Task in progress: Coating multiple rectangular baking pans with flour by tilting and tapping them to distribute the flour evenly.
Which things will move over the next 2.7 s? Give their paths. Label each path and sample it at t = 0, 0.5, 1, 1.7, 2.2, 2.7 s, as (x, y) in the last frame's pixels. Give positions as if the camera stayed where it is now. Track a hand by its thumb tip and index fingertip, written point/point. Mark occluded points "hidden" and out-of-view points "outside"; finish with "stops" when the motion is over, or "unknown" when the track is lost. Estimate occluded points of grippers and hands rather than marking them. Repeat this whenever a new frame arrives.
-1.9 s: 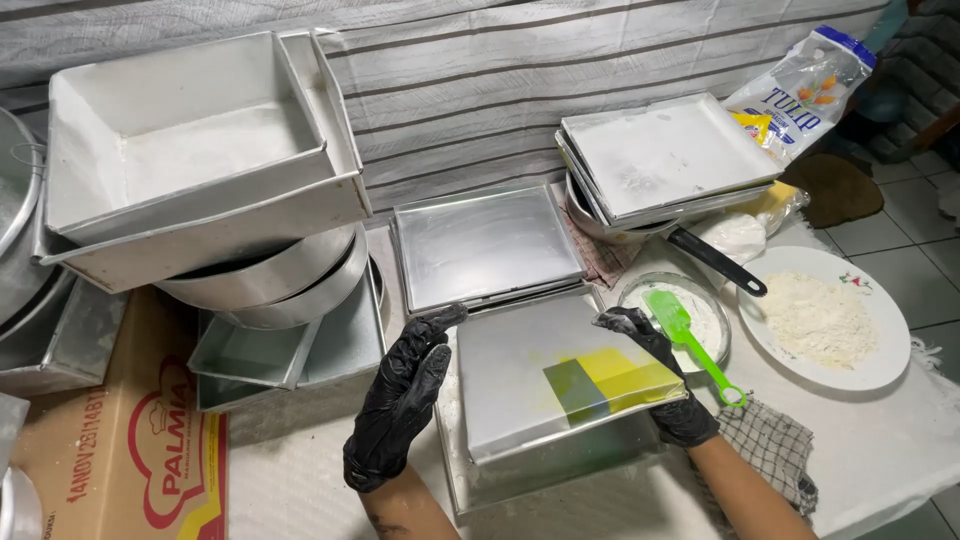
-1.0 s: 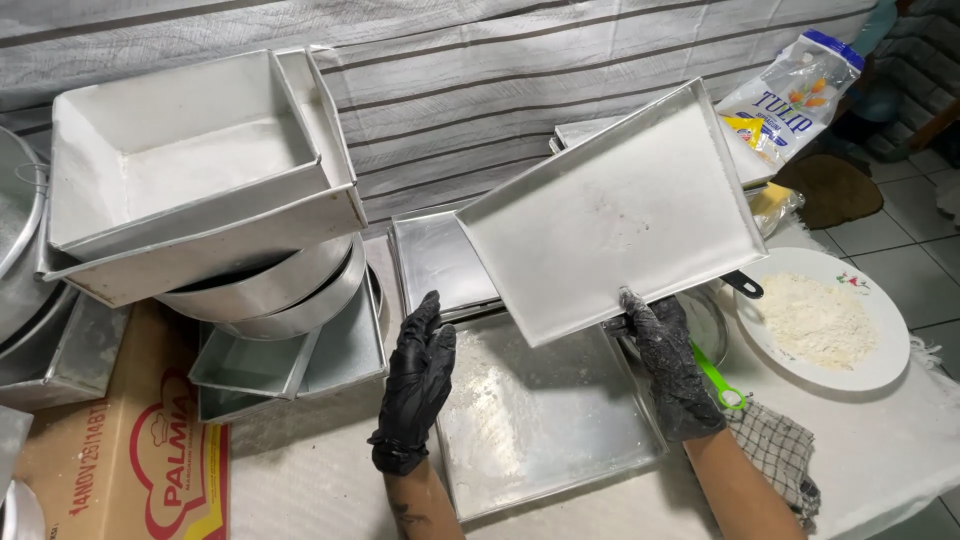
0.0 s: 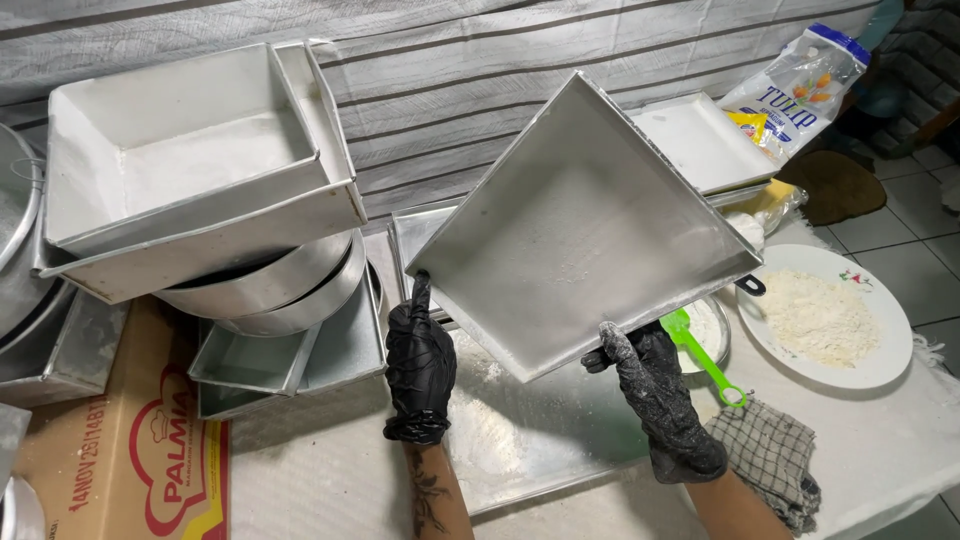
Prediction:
shallow rectangular aluminum baking pan: (578, 233) (591, 215) (599, 196) (647, 176) (734, 120) (659, 135)
left hand: (437, 315)/(418, 300) (492, 342)/(462, 331) (523, 351)/(500, 336) (482, 352)/(479, 348) (490, 354)/(473, 324) (484, 351)/(468, 320)
right hand: (611, 327)/(608, 318) (612, 303)/(609, 298) (614, 286)/(614, 281) (652, 277)/(667, 270) (751, 162)/(772, 163) (661, 202)/(690, 177)

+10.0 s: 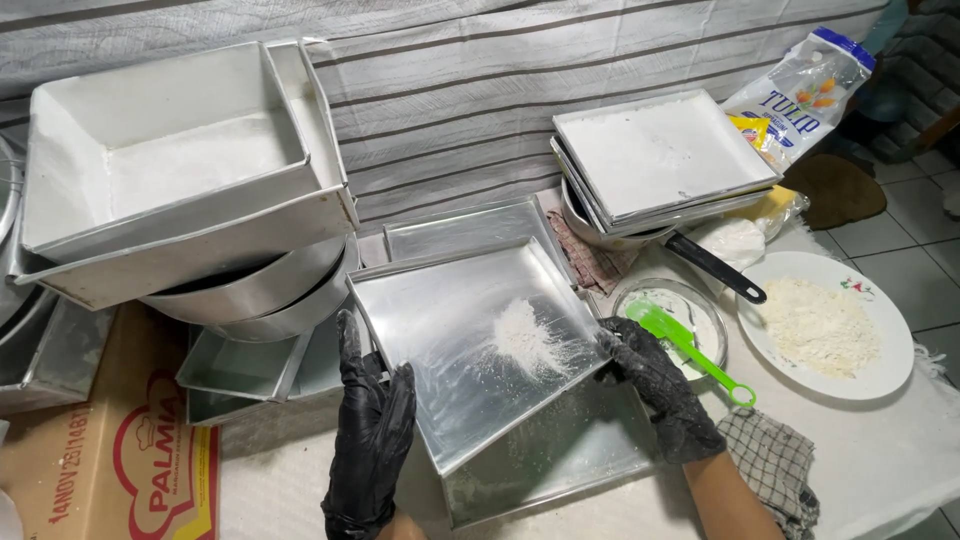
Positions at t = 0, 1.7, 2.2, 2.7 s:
shallow rectangular aluminum baking pan: (480, 345) (532, 267) (532, 223) (542, 230)
left hand: (361, 385)/(388, 349) (420, 330)/(429, 300) (423, 339)/(416, 297) (420, 338)/(436, 299)
right hand: (607, 357)/(603, 327) (620, 267)/(638, 220) (614, 272)/(634, 224) (633, 267)/(651, 221)

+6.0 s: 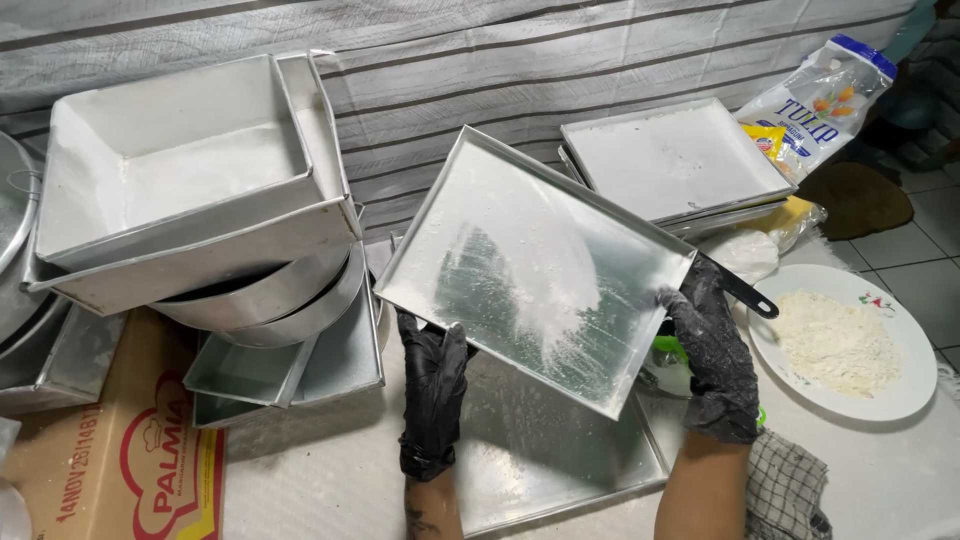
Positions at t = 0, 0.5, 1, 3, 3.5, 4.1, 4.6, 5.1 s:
shallow rectangular aluminum baking pan: (533, 270) (515, 360) (546, 313) (490, 316) (520, 283) (545, 246) (593, 273) (548, 315)
left hand: (461, 345)/(406, 307) (417, 347)/(412, 306) (426, 344)/(440, 305) (389, 463)/(370, 430) (416, 360)/(395, 316) (419, 344)/(393, 302) (422, 346)/(410, 307) (444, 337)/(423, 301)
right hand: (662, 293)/(674, 269) (631, 306)/(613, 268) (633, 272)/(639, 247) (612, 277)/(603, 258) (649, 267)/(642, 249) (673, 300)/(688, 268) (693, 223)/(681, 186) (615, 266)/(562, 234)

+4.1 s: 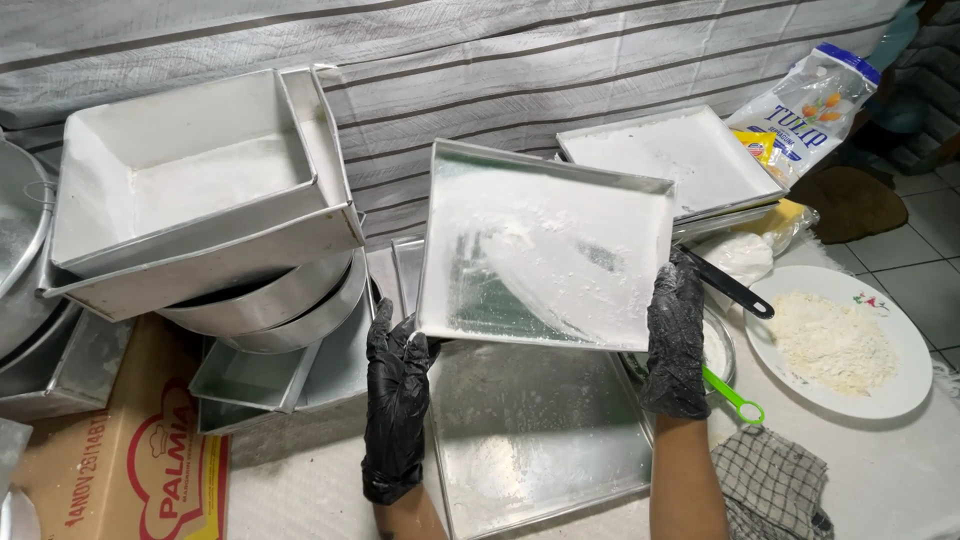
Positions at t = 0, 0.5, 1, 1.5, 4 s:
shallow rectangular aluminum baking pan: (543, 251) (589, 275) (546, 316) (522, 311) (577, 330)
left hand: (421, 346)/(395, 305) (424, 347)/(412, 310) (445, 339)/(424, 305) (465, 294)/(450, 285) (479, 380)/(475, 350)
right hand: (668, 301)/(682, 270) (684, 224)/(671, 189) (611, 268)/(559, 237) (560, 258)/(553, 216) (615, 371)/(633, 351)

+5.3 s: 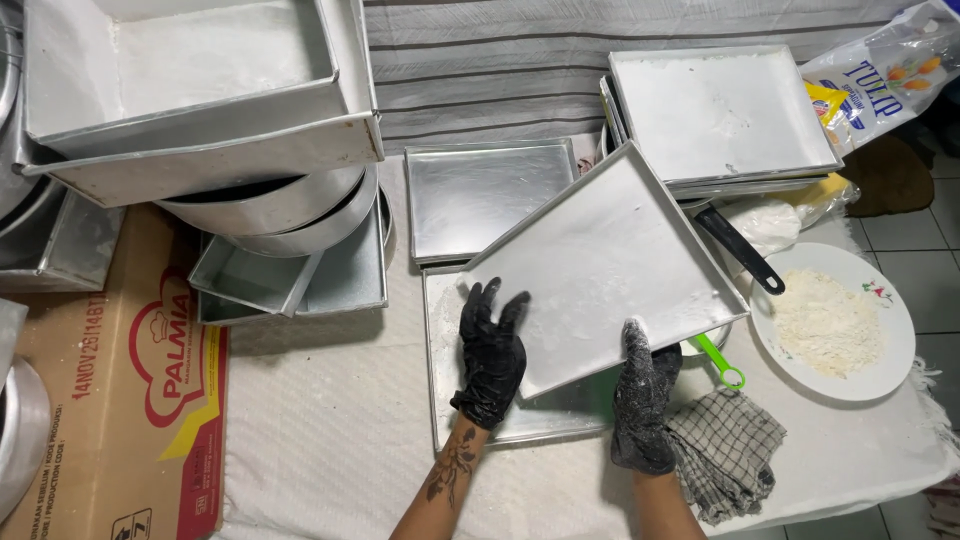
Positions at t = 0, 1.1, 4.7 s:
left hand: (514, 326)/(523, 289) (487, 326)/(468, 284) (456, 295)/(444, 274)
right hand: (620, 303)/(656, 307) (629, 351)/(643, 316) (613, 306)/(615, 293)

